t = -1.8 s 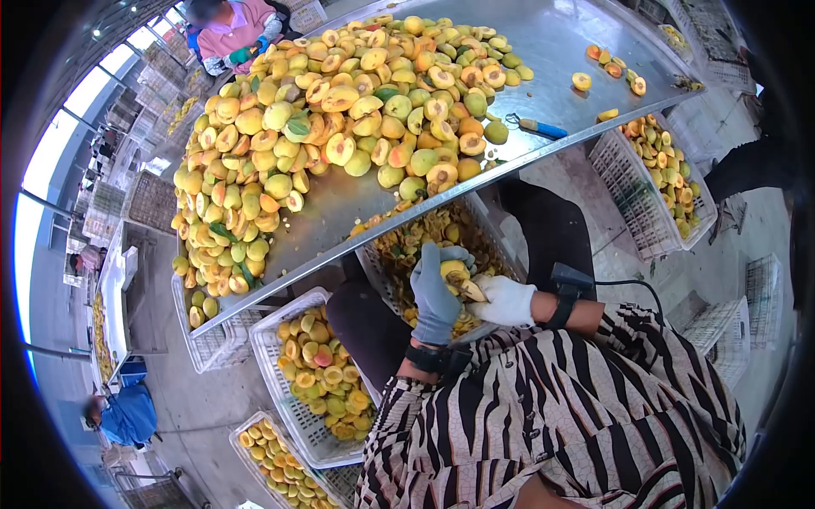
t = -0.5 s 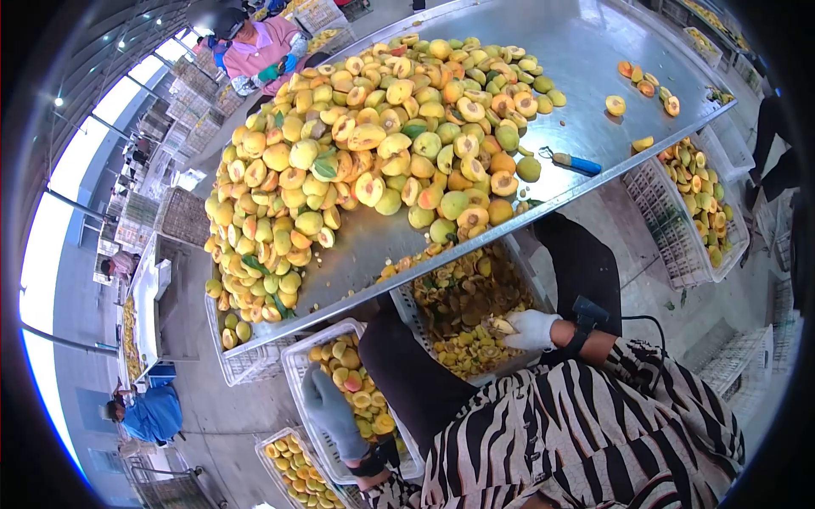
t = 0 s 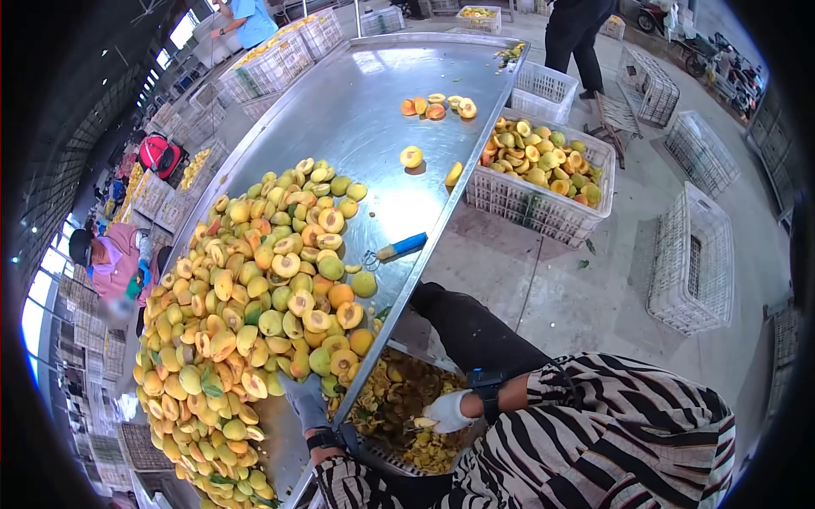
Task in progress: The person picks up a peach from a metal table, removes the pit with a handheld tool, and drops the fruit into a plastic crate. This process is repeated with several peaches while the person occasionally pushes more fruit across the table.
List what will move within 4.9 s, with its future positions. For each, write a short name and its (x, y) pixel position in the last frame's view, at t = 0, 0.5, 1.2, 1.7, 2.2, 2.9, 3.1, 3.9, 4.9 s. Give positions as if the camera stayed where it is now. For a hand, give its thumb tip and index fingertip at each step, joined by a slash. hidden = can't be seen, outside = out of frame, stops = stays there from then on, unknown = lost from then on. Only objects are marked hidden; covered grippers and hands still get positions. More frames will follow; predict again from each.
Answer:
wooden-handled pitting tool: (424, 421) (423, 421) (423, 413) (416, 449) (415, 450) (414, 464) (416, 473) (420, 428) (398, 428)
yellow peach half: hidden (300, 432) (386, 467) (395, 463) (390, 472) (388, 473) (391, 473) hidden hidden
yellow peach half: hidden hidden hidden (279, 411) (279, 411) (279, 411) (279, 411) (279, 411) (382, 445)
left hand: (313, 373)/(282, 366) (309, 430)/(290, 421) (414, 457)/(375, 449) (400, 453)/(376, 445) (355, 476)/(379, 452) (352, 470)/(389, 457) (355, 467)/(389, 462) (271, 444)/(262, 438) (384, 448)/(363, 436)
right hand: (437, 427)/(433, 422) (439, 426)/(433, 420) (433, 433)/(427, 420) (428, 454)/(427, 440) (429, 456)/(421, 442) (426, 480)/(431, 470) (431, 489)/(440, 483) (428, 442)/(432, 434) (387, 448)/(392, 446)

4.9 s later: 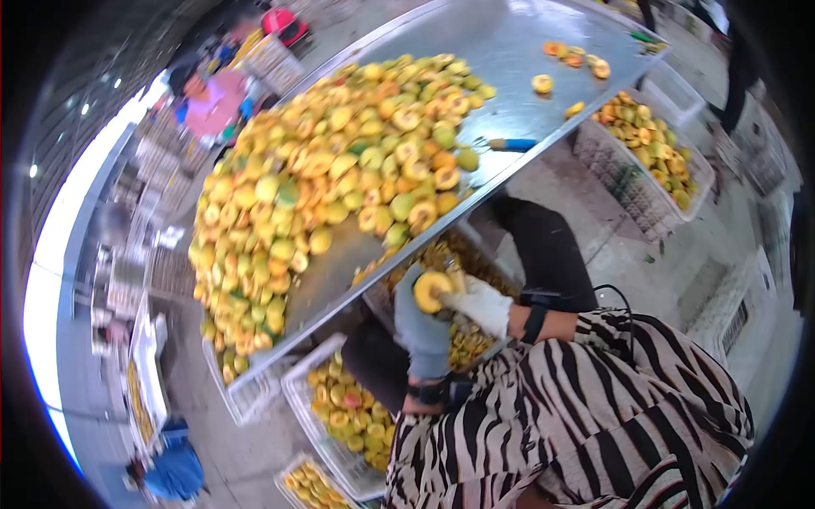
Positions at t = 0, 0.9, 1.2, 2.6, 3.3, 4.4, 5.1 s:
wooden-handled pitting tool: (456, 280) (459, 320) (465, 323) (457, 333) (476, 320) (457, 311) (450, 298)
yellow peach half: (432, 291) (435, 323) (445, 322) (437, 321) (391, 340) hidden hidden
yellow peach half: (369, 219) (369, 219) (369, 219) (369, 219) (369, 219) (357, 240) (395, 311)
left hand: (434, 292)/(422, 270) (396, 314)/(434, 301) (407, 311)/(439, 295) (403, 303)/(443, 306) (383, 327)/(385, 315) (356, 240)/(354, 235) (361, 305)/(380, 287)
right hand: (438, 292)/(439, 299) (473, 321)/(473, 314) (477, 326)/(478, 322) (460, 350)/(461, 342) (493, 324)/(495, 315) (475, 324)/(474, 321) (458, 309)/(457, 297)

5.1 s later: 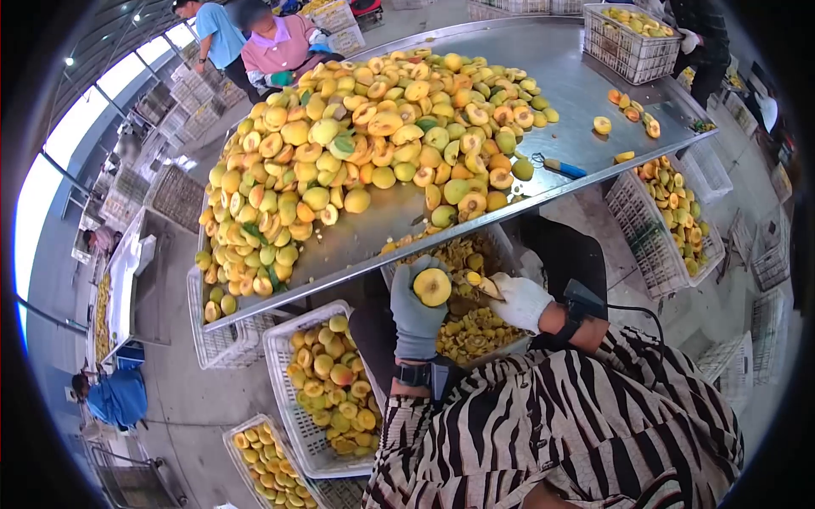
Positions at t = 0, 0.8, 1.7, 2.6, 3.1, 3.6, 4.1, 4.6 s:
wooden-handled pitting tool: (488, 288) (495, 297) (485, 313) (482, 319) (482, 306) (488, 310) (483, 317) (486, 311)
yellow peach half: (432, 286) (467, 318) (471, 307) (469, 302) (448, 299) (358, 335) hidden hidden
left hand: (399, 271)/(423, 258) (469, 292)/(478, 295) (460, 297)/(459, 272) (450, 276)/(477, 276) (433, 278)/(449, 270) (349, 325)/(342, 312) (437, 201)/(421, 185) (422, 211)/(410, 206)
right hand: (493, 300)/(493, 289) (489, 316)/(493, 305) (494, 326)/(496, 313) (482, 340)/(490, 343) (481, 322)/(483, 317) (489, 325)/(491, 316) (485, 332)/(484, 329) (489, 326)/(488, 327)

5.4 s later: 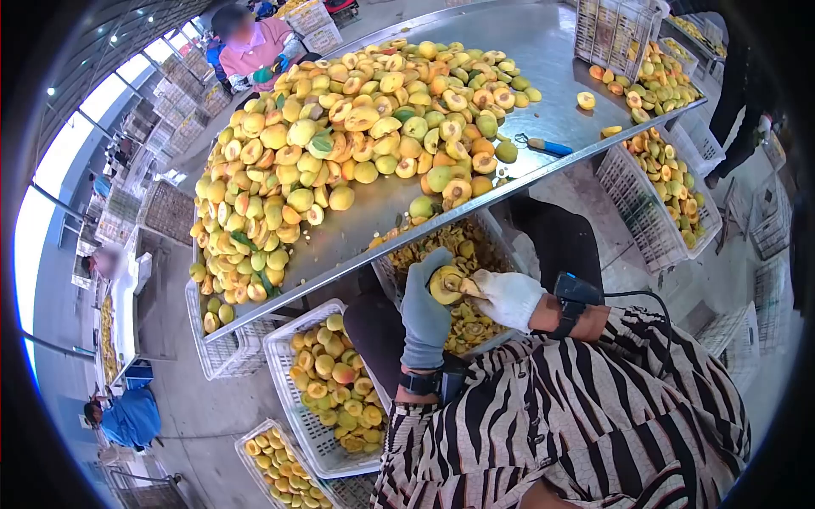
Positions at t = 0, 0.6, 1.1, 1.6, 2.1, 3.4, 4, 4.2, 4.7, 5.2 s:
wooden-handled pitting tool: (469, 288) (481, 299) (489, 291) (475, 295) (479, 311) (481, 309) (490, 287) (472, 271) (468, 279) (476, 293)
yellow peach half: (447, 284) (467, 290) (471, 291) (460, 289) (465, 294) hidden hidden hidden hidden hidden
green-yellow peach half: (422, 207) (422, 207) (422, 207) (422, 207) (422, 207) (422, 207) (394, 213) (407, 257) (445, 278) (460, 285)
left hand: (459, 283)/(441, 255) (441, 269)/(464, 260) (446, 268)/(465, 261) (423, 273)/(457, 262) (441, 264)/(476, 281) (363, 230)/(353, 222) (387, 207)/(396, 202) (401, 238)/(408, 228) (450, 270)/(444, 254) (432, 259)/(463, 268)
right hand: (477, 298)/(482, 286) (495, 309)/(495, 301) (495, 304)/(495, 294) (486, 313)/(488, 297) (482, 329)/(482, 321) (484, 323)/(489, 321) (485, 303)/(490, 302) (476, 287)/(479, 274) (477, 295)/(479, 277) (485, 306)/(488, 295)

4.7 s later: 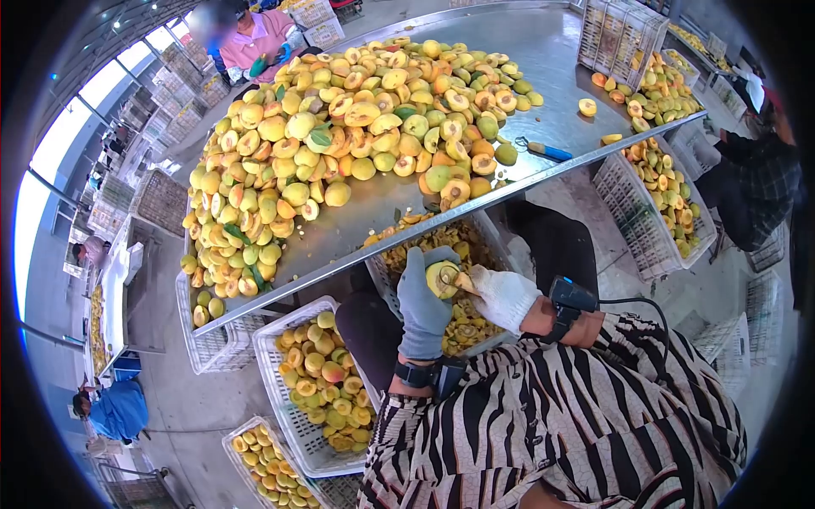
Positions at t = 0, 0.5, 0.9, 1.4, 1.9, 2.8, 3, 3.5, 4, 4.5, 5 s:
wooden-handled pitting tool: (465, 281) (473, 295) (471, 297) (471, 296) (476, 307) (469, 305) (475, 296) (478, 285) (481, 287) (479, 301) (473, 303)
green-yellow peach half: (442, 279) (457, 286) (458, 285) (459, 281) (466, 292) (368, 302) hidden hidden hidden hidden hidden
green-yellow peach half: (438, 178) (438, 178) (438, 178) (438, 178) (438, 178) (438, 178) (438, 178) (430, 171) (463, 276) (448, 292) (454, 299)
left hand: (448, 272)/(443, 254) (430, 259)/(461, 269) (433, 258)/(463, 269) (434, 255)/(466, 267) (453, 261)/(478, 282) (351, 297)/(341, 289) (320, 282)/(308, 271) (443, 165)/(431, 160) (468, 276)/(469, 265) (442, 283)/(453, 269) (468, 293)/(460, 275)
right hand: (473, 297)/(476, 280) (481, 308)/(484, 297) (475, 310)/(480, 294) (478, 315)/(478, 301) (486, 326)/(485, 320) (494, 318)/(494, 312) (491, 310)/(493, 303) (493, 296)/(497, 295) (476, 302)/(481, 307) (478, 318)/(482, 303) (479, 319)/(483, 303)

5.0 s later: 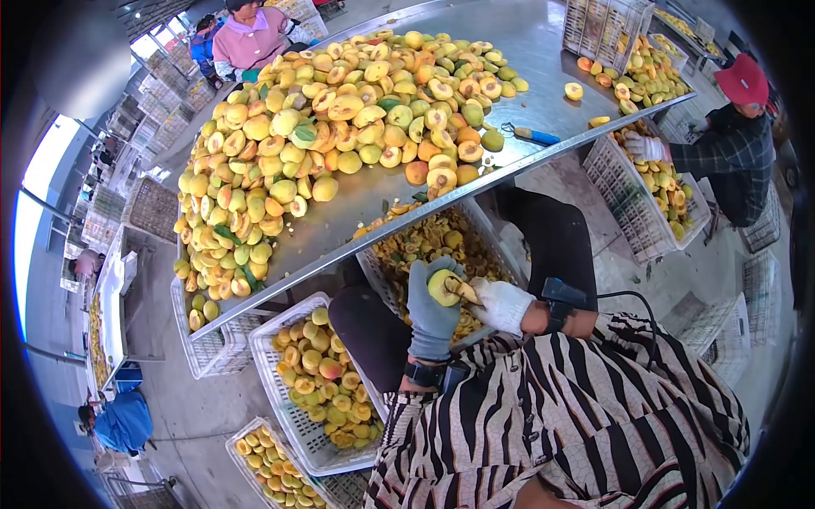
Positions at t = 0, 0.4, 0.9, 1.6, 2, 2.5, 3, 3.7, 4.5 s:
wooden-handled pitting tool: (465, 291) (468, 279) (465, 299) (468, 288) (464, 292) (470, 303) (465, 302) (461, 282) (463, 250)
orange peach half: (416, 172) (416, 172) (416, 172) (416, 172) (416, 172) (416, 172) (416, 172) (416, 172) (400, 237)
left hand: (458, 280)/(450, 263) (462, 281)/(459, 260) (459, 276)/(460, 263) (442, 272)/(445, 255) (439, 264)/(452, 259) (440, 262)/(463, 272) (426, 257)/(452, 260) (363, 210)/(357, 203) (403, 223)/(400, 209)
right hand: (472, 307)/(475, 291) (469, 297)/(462, 282) (464, 302)/(462, 287) (473, 302)/(475, 287) (472, 307)/(477, 293) (471, 321)/(469, 312) (465, 328)/(472, 326) (465, 297)/(468, 290) (464, 268)/(462, 252)

